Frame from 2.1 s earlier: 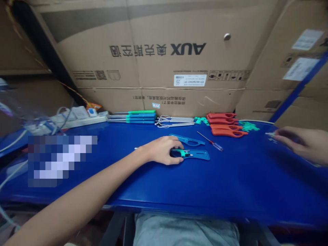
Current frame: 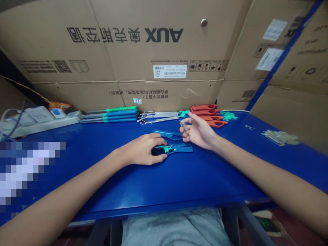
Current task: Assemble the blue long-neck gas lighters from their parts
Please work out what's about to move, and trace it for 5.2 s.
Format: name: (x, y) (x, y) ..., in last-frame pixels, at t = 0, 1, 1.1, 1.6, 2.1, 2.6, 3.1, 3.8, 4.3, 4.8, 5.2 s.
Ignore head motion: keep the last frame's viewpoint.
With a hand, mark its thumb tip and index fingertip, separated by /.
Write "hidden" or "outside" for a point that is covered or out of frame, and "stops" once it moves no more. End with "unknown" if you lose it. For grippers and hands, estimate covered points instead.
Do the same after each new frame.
small clear gas tank: (186, 128) (190, 122) (191, 123) (188, 127) (184, 127) (184, 132) (181, 133) (178, 137) (179, 138) (176, 145) (176, 144)
left hand: (166, 156)/(167, 147) (165, 156)/(168, 147) (165, 155)/(168, 147) (166, 155)/(168, 147) (166, 155)/(168, 147) (166, 155)/(168, 147) (166, 155)/(168, 147) (166, 155)/(167, 147) (168, 143)/(169, 140) (169, 151)/(168, 149) (170, 151)/(168, 150)
right hand: (186, 111)/(184, 123) (180, 121)/(189, 123) (180, 123)/(189, 124) (177, 127)/(185, 129) (175, 130)/(181, 129) (175, 133)/(181, 133) (173, 135)/(175, 137) (173, 139)/(172, 137) (174, 143)/(175, 135) (174, 149)/(172, 144) (175, 148)/(174, 144)

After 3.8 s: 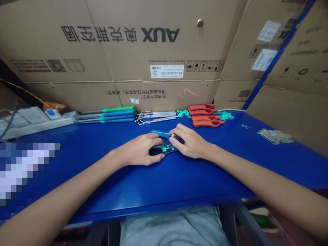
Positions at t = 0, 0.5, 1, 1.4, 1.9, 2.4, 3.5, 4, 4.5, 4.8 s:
small clear gas tank: (176, 137) (177, 138) (173, 145) (173, 144) (174, 142) (173, 145) (179, 134) (179, 134) (178, 136) (179, 141)
left hand: (164, 155)/(165, 147) (165, 143)/(166, 140) (167, 151)/(165, 149) (168, 151)/(165, 150) (167, 150)/(164, 149) (167, 151)/(164, 150) (158, 133)/(155, 137) (161, 138)/(158, 139) (165, 147)/(166, 140) (171, 155)/(170, 148)
right hand: (171, 139)/(169, 137) (172, 143)/(172, 135) (171, 149)/(169, 144) (172, 148)/(171, 144) (172, 147)/(172, 143) (171, 150)/(171, 146) (177, 138)/(176, 134) (176, 138)/(174, 134) (177, 139)/(173, 137) (179, 146)/(174, 145)

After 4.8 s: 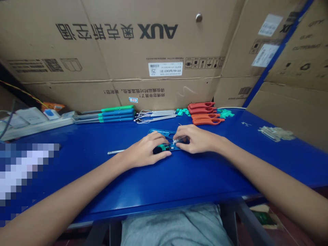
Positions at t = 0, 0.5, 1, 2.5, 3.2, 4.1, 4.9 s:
left hand: (171, 154)/(170, 147) (170, 153)/(170, 147) (170, 153)/(170, 146) (170, 153)/(169, 148) (167, 145)/(169, 146) stops

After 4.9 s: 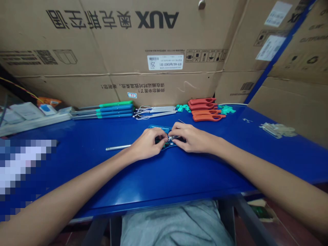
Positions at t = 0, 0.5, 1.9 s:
left hand: (166, 140)/(168, 143) (166, 140)/(168, 143) (166, 147)/(162, 140)

